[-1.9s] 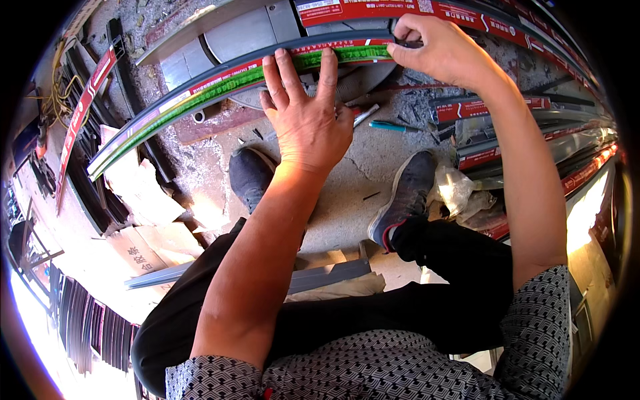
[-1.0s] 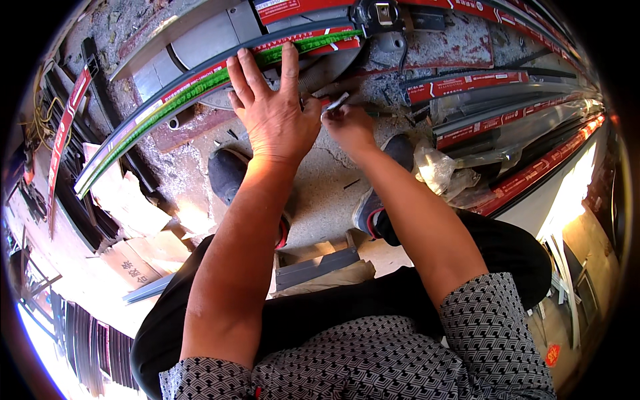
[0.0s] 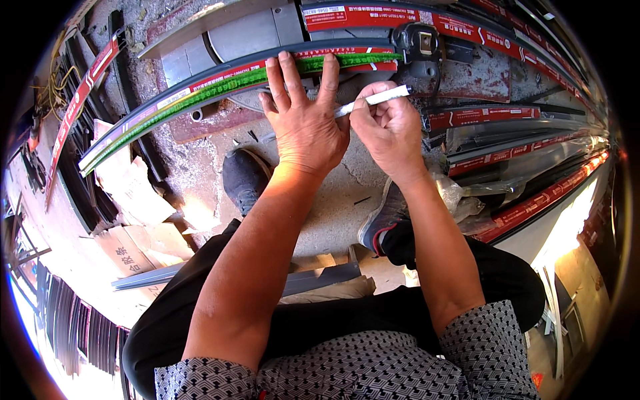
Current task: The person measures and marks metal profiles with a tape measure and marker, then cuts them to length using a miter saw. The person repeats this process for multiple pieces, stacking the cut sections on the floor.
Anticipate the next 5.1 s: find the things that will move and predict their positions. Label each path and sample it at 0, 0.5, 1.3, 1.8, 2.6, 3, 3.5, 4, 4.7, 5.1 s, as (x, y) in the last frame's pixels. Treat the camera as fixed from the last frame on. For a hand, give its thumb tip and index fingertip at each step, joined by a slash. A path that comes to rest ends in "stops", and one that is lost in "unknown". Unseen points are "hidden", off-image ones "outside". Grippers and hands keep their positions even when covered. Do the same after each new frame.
white marker pen: (374, 100) (392, 40) (361, 32) (359, 34) (358, 35) (359, 35) (359, 34) (359, 33) (391, 47) (395, 94)
right hand: (354, 103)/(356, 98) (367, 42)/(366, 35) (340, 42)/(344, 37) (338, 44)/(342, 38) (338, 45)/(342, 39) (338, 45)/(340, 39) (337, 43)/(341, 36) (339, 43)/(341, 37) (367, 53)/(365, 43) (373, 97)/(373, 95)

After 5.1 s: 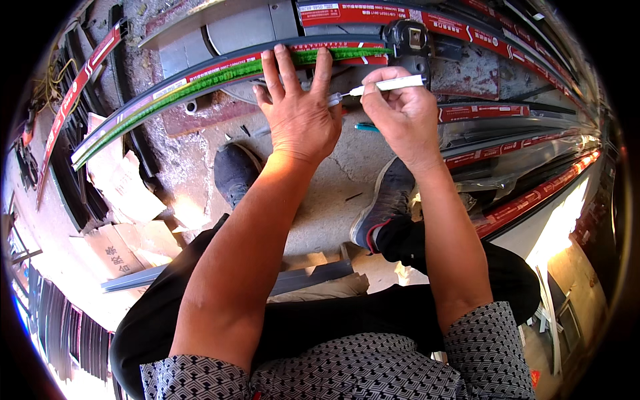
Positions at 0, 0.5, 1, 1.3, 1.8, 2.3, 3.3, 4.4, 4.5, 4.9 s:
black tape measure with green blade: (410, 38) (410, 38) (410, 38) (410, 38) (407, 33) (418, 65) (367, 132) (357, 128) stops
white marker pen: (387, 85) (355, 83) (368, 131) (357, 113) (357, 113) (357, 113) (357, 113) (357, 113) (357, 113) hidden
short dark metal profile with red film: (213, 67) (207, 69) (214, 68) (215, 67) (203, 71) (187, 88) (218, 80) (192, 83) (192, 84) (196, 91)
long dark metal profile with red film: (460, 29) (460, 29) (460, 29) (460, 29) (460, 29) (460, 29) (460, 29) (479, 58) (479, 62) (476, 95)
left hand: (334, 102)/(328, 52) (330, 103)/(324, 52) (329, 104)/(323, 50) (327, 101)/(321, 51) (328, 105)/(325, 51) (306, 93)/(284, 60) (170, 102)/(168, 82) (139, 135)/(131, 113) (139, 135)/(131, 113) (142, 128)/(139, 110)
right hand: (365, 89)/(365, 87) (334, 89)/(335, 93) (367, 127)/(365, 137) (416, 58)/(435, 63) (380, 31)/(419, 23) (389, 61)/(429, 55) (366, 128)/(381, 118) (464, 46)/(462, 48) (464, 51)/(461, 52) (463, 86)/(458, 85)

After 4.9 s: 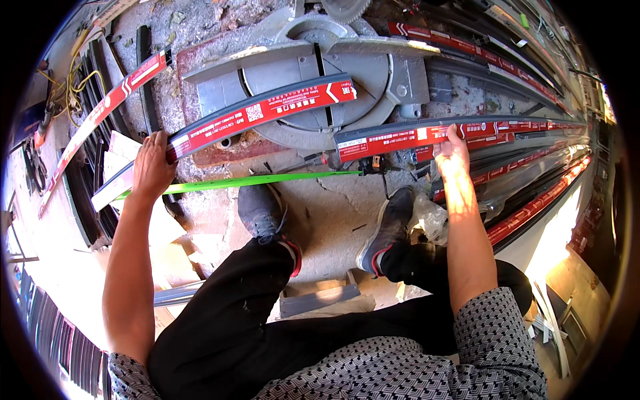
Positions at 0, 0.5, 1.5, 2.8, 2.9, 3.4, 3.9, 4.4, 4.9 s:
short dark metal profile with red film: (220, 127) (221, 121) (252, 85) (121, 125) (124, 126) (127, 135) (120, 130) (123, 131) (107, 39)
long dark metal profile with red film: (462, 130) (461, 127) (446, 169) stops
left hand: (168, 156)/(166, 138) (174, 148)/(170, 132) (203, 129)/(193, 110) unknown
right hand: (451, 122)/(447, 122) (453, 127)/(449, 130) (354, 141)/(351, 136) (344, 164)/(341, 160) stops

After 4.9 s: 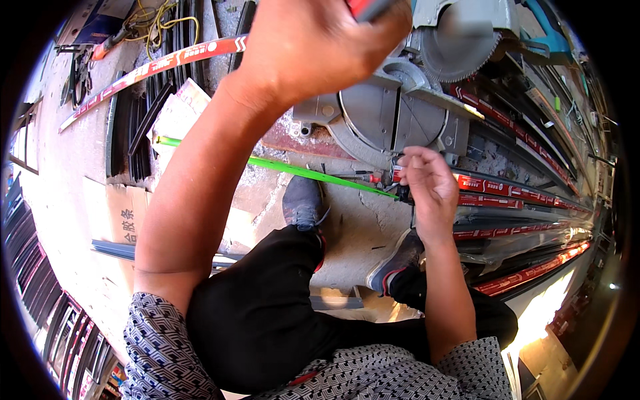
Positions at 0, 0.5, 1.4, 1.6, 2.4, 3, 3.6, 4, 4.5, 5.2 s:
short dark metal profile with red film: (366, 10) (332, 118) (386, 126) (370, 135) (342, 103) (331, 97) (326, 89) (326, 91) (330, 97) (323, 93)
left hand: (389, 21)/(379, 9) (394, 136)/(395, 118) (456, 182)/(452, 166) (430, 178)/(431, 169) (307, 121)/(285, 93) (279, 114)/(260, 85) (275, 104)/(258, 76) (269, 108)/(255, 77) (267, 115)/(256, 85) (258, 108)/(248, 80)
right hand: (413, 163)/(409, 152) (495, 161)/(473, 150) (487, 176)/(473, 158) (475, 172)/(463, 161) (386, 107)/(380, 118) (360, 97)/(351, 107) (360, 98)/(349, 108) (366, 100)/(355, 108) (368, 105)/(355, 112) (362, 100)/(350, 109)

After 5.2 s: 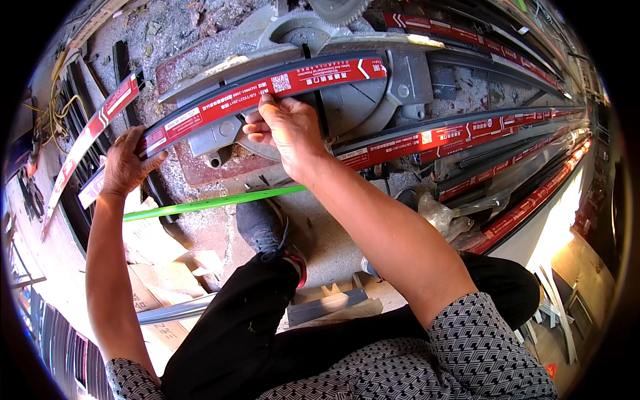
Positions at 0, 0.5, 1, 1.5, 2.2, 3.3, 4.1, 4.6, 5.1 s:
miter saw with teal handle: (340, 10) (340, 10) (340, 10) (340, 10) (340, 10) hidden hidden (388, 81) (376, 97)
left hand: (166, 156)/(145, 131) (165, 150)/(144, 123) (172, 145)/(153, 117) (199, 131)/(170, 116) (200, 131)/(168, 120) (201, 129)/(172, 116) (200, 130)/(174, 115) stops
right hand: (263, 92)/(255, 109) (267, 88)/(256, 107) (267, 87)/(255, 107) (264, 89)/(254, 106) (275, 100)/(268, 115) unknown

